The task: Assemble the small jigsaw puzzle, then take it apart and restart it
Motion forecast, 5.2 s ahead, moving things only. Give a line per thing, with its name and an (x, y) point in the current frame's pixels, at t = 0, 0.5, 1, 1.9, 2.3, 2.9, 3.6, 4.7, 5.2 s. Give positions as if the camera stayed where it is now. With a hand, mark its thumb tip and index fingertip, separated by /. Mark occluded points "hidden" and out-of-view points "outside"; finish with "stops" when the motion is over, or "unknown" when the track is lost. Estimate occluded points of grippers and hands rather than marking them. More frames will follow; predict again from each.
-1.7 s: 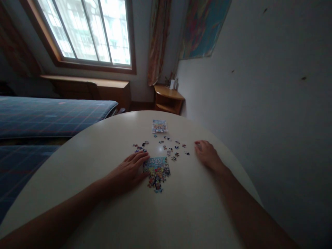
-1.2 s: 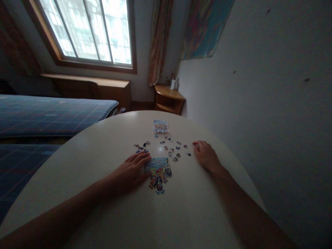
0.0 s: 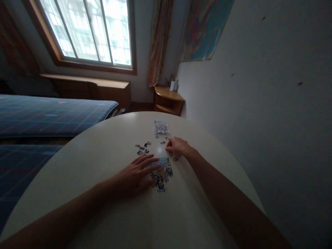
small jigsaw piece: (167, 149) (168, 159) (172, 176) stops
left hand: (151, 181)/(162, 167) (151, 192)/(167, 178) (150, 192)/(166, 179) (149, 192)/(166, 179) (149, 191)/(165, 178) (151, 184)/(164, 172) (152, 185)/(163, 169) stops
right hand: (167, 149)/(167, 149) (168, 159)/(167, 159) (173, 176)/(171, 178) (177, 167)/(177, 167) (174, 168)/(175, 160) (193, 151)/(192, 149) stops

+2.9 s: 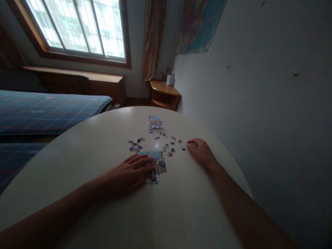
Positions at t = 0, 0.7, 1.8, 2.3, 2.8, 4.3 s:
left hand: (144, 180)/(157, 167) (146, 181)/(157, 164) (145, 181)/(157, 164) (146, 181)/(157, 165) (145, 181)/(157, 165) (126, 144)/(129, 137)

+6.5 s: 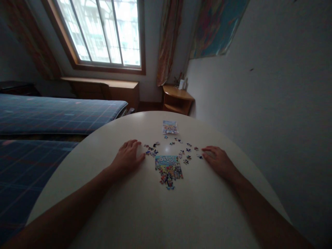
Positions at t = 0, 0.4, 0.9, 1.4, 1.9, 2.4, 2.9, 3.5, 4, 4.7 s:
small jigsaw piece: (186, 161) (186, 161) (186, 161) (186, 161) (186, 161) (185, 161) (184, 161) (160, 168) (161, 167) (159, 170)
left hand: (144, 153)/(141, 144) (139, 149)/(137, 143) (139, 148)/(137, 145) (139, 148)/(137, 145) (139, 148)/(137, 145) (139, 148)/(137, 144) (145, 154)/(145, 148) (151, 174)/(158, 162) (151, 174)/(159, 164) (154, 175)/(159, 170)
right hand: (204, 153)/(202, 150) (203, 153)/(201, 150) (203, 153)/(201, 150) (203, 153)/(201, 150) (195, 156)/(194, 153) (185, 162)/(183, 159) (185, 165)/(184, 161) (166, 171)/(159, 174) (165, 171)/(160, 171) (163, 173)/(159, 173)

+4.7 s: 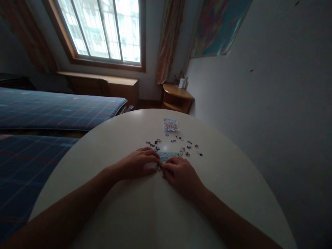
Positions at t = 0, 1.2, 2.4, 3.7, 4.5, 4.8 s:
small jigsaw piece: (148, 143) (148, 143) (146, 144) (160, 171) (158, 173) (158, 173)
left hand: (156, 171)/(160, 166) (155, 168)/(161, 170) (146, 143)/(145, 145) (160, 172)/(161, 173) (157, 170)/(159, 160) (149, 152)/(149, 148)
right hand: (164, 169)/(160, 169) (165, 174)/(159, 169) (191, 158)/(189, 158) (171, 175)/(163, 173) (171, 176)/(162, 174) (174, 171)/(166, 169)

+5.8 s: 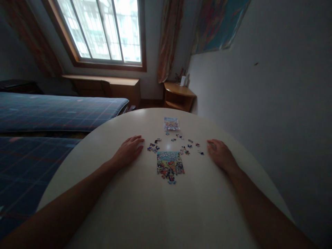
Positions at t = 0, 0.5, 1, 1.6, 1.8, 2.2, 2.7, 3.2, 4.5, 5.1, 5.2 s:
left hand: (141, 146)/(144, 141) (142, 146)/(144, 141) (141, 146)/(144, 142) (142, 146)/(144, 142) (141, 146)/(144, 142) (141, 146)/(144, 142) (141, 146)/(144, 142) (141, 146)/(144, 142) (158, 140)/(158, 139) (161, 142)/(163, 138) (162, 142)/(163, 140)

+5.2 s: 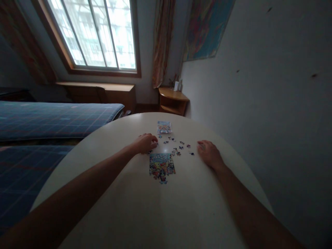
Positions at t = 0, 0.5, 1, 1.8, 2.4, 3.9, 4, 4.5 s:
small jigsaw piece: (156, 142) (157, 142) (158, 143) (160, 148) (153, 173) (153, 175) stops
left hand: (155, 145)/(157, 142) (156, 146)/(158, 143) (155, 147)/(158, 145) (158, 150)/(159, 149) (152, 176)/(152, 174) (152, 179)/(153, 176) (152, 179)/(153, 177) (145, 183)/(149, 184)
right hand: (199, 146)/(197, 143) (199, 146)/(197, 142) (199, 146)/(197, 142) (199, 146)/(198, 143) (171, 163)/(167, 158) (157, 179)/(154, 178) stops

